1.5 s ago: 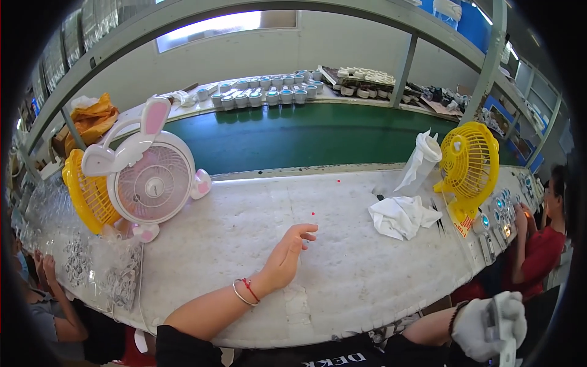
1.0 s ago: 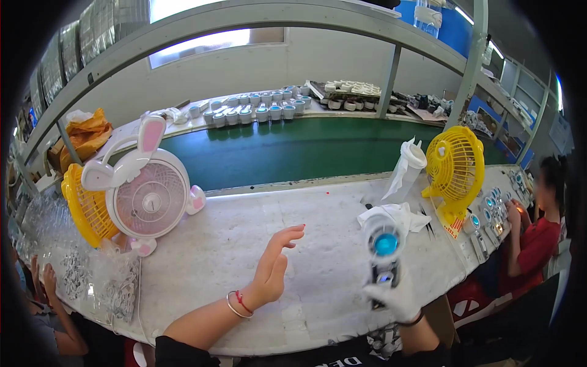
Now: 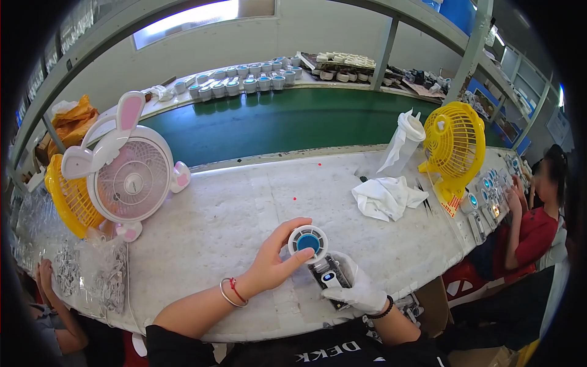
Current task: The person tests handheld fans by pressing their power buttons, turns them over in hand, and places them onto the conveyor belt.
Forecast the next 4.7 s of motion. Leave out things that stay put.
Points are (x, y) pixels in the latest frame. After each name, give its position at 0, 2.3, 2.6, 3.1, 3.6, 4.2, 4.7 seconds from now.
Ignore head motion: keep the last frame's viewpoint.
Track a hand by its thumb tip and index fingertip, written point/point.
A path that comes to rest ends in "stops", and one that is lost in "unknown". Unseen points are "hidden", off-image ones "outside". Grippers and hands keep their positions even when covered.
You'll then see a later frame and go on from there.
white handheld fan with blue center: (318, 261) (489, 206) (327, 205) (304, 220) (301, 229) (297, 236) (304, 220)
left hand: (311, 253)/(309, 222) (301, 234)/(315, 233) (304, 244)/(307, 219) (312, 261)/(300, 218) (283, 229)/(277, 208) (289, 234)/(267, 196) (294, 236)/(283, 208)
right hand: (323, 292)/(324, 254) (446, 238)/(453, 227) (314, 236)/(321, 215) (309, 245)/(298, 222) (311, 256)/(297, 234) (305, 255)/(292, 235) (307, 247)/(300, 218)

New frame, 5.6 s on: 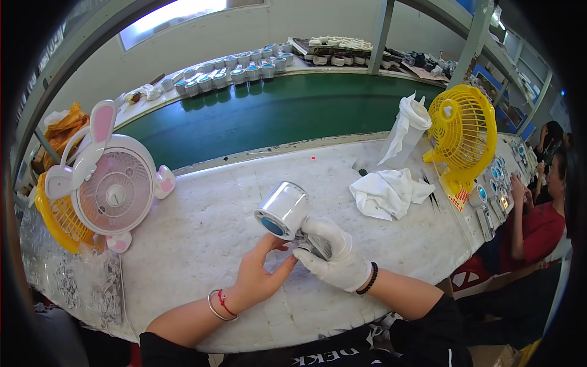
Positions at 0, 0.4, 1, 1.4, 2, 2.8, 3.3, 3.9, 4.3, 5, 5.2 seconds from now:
white handheld fan with blue center: (293, 223) (310, 217) (306, 225) (301, 228) (301, 238) (296, 226) (247, 143) (159, 136) stops
white handheld fan with blue center: hidden hidden (386, 115) (386, 115) (386, 115) (386, 115) (386, 115) (386, 115) (375, 113) (319, 243) (304, 248)
left hand: (293, 257)/(289, 233) (313, 277)/(295, 224) (283, 255)/(282, 228) (268, 247)/(259, 215) (285, 256)/(278, 237) (249, 218)/(274, 234) (222, 152)/(235, 155) (299, 128)/(288, 110) (343, 126)/(326, 107) (303, 270)/(291, 211) (296, 277)/(291, 240)
right hand: (301, 256)/(301, 222) (316, 223)/(316, 203) (328, 232)/(340, 175) (325, 241)/(331, 186) (329, 230)/(334, 183) (337, 196)/(320, 197) (328, 199)/(319, 191) (325, 202)/(312, 195) (339, 197)/(332, 185) (322, 260)/(335, 193) (323, 265)/(322, 203)

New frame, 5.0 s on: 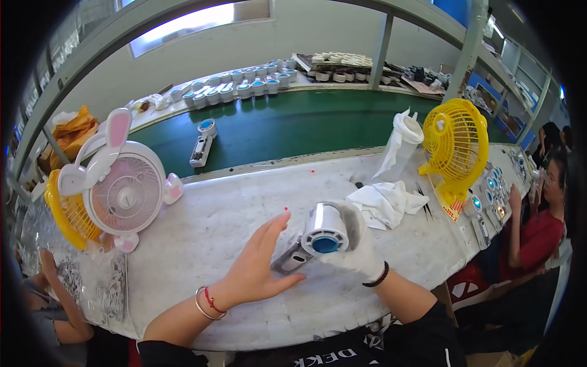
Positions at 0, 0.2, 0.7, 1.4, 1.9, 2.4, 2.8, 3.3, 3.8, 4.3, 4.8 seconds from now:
white handheld fan with blue center: (312, 240) (300, 247) (294, 244) (298, 236) (301, 242) (291, 239) (292, 239) (231, 148) (214, 139) (197, 147) (197, 147)
left hand: (300, 272)/(291, 217) (295, 280)/(291, 247) (287, 271)/(297, 256) (286, 265)/(279, 235) (269, 239)/(301, 254) (259, 240)/(287, 253) (258, 238)/(288, 257) (222, 156)/(222, 160) (217, 153)/(203, 141) (264, 232)/(271, 213) (259, 275)/(265, 266)
right hand: (319, 262)/(331, 202) (319, 268)/(319, 212) (317, 233)/(321, 208) (320, 244)/(322, 200) (335, 214)/(323, 210) (322, 229)/(313, 214) (324, 217)/(315, 218) (322, 209)/(320, 204) (314, 213)/(314, 210) (314, 223)/(315, 216) (314, 229)/(316, 220)

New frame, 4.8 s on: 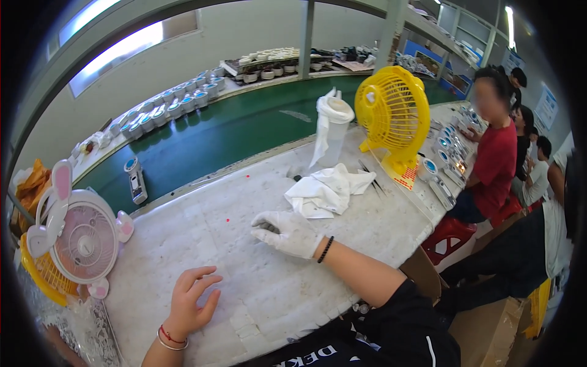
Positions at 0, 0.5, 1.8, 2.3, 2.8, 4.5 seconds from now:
right hand: (257, 234)/(258, 224) (266, 213)/(250, 224) (264, 209)/(251, 223) (263, 211)/(258, 236) (263, 214)/(260, 243) (256, 227)/(253, 247)

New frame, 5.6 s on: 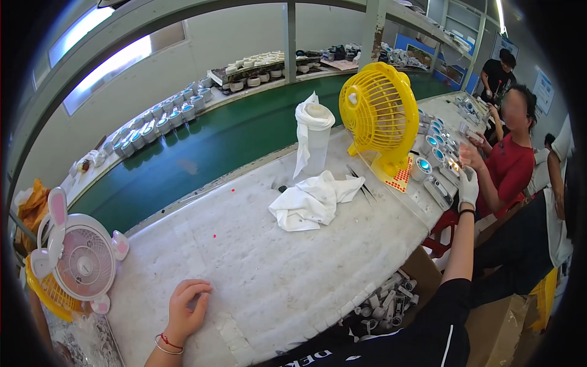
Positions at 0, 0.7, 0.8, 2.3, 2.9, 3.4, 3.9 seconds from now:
white handheld fan with blue center: (447, 167) (442, 166) (449, 168) (229, 254) (219, 249) stops
left hand: (205, 295)/(209, 290) (210, 294)/(211, 289) (212, 293)/(213, 288) (266, 303)/(248, 261) (246, 294)/(232, 259) (249, 296)/(235, 260) (251, 295)/(234, 262)
right hand: (459, 170)/(462, 165) (433, 173)/(443, 160) (437, 176)/(446, 164) (221, 263)/(236, 227) (227, 289)/(222, 241) stops

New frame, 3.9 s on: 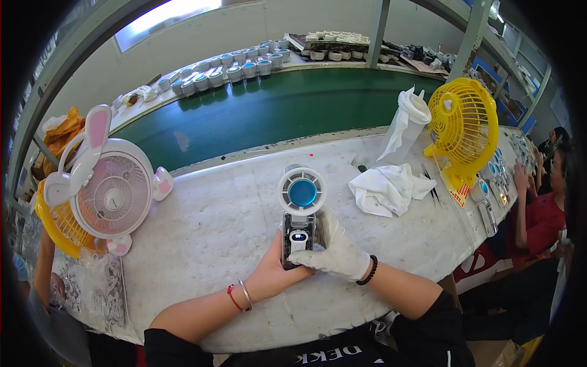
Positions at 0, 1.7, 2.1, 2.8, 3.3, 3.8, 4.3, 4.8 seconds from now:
white handheld fan with blue center: (300, 216) (299, 215) (299, 215) (300, 215) (334, 213) (525, 295) (490, 217) (362, 236)
left hand: (314, 269)/(304, 230) (312, 268)/(303, 229) (311, 268)/(302, 229) (312, 269)/(303, 231) (322, 284)/(314, 228) (331, 284)/(334, 241) (329, 283)/(333, 245) (314, 262)/(312, 224)

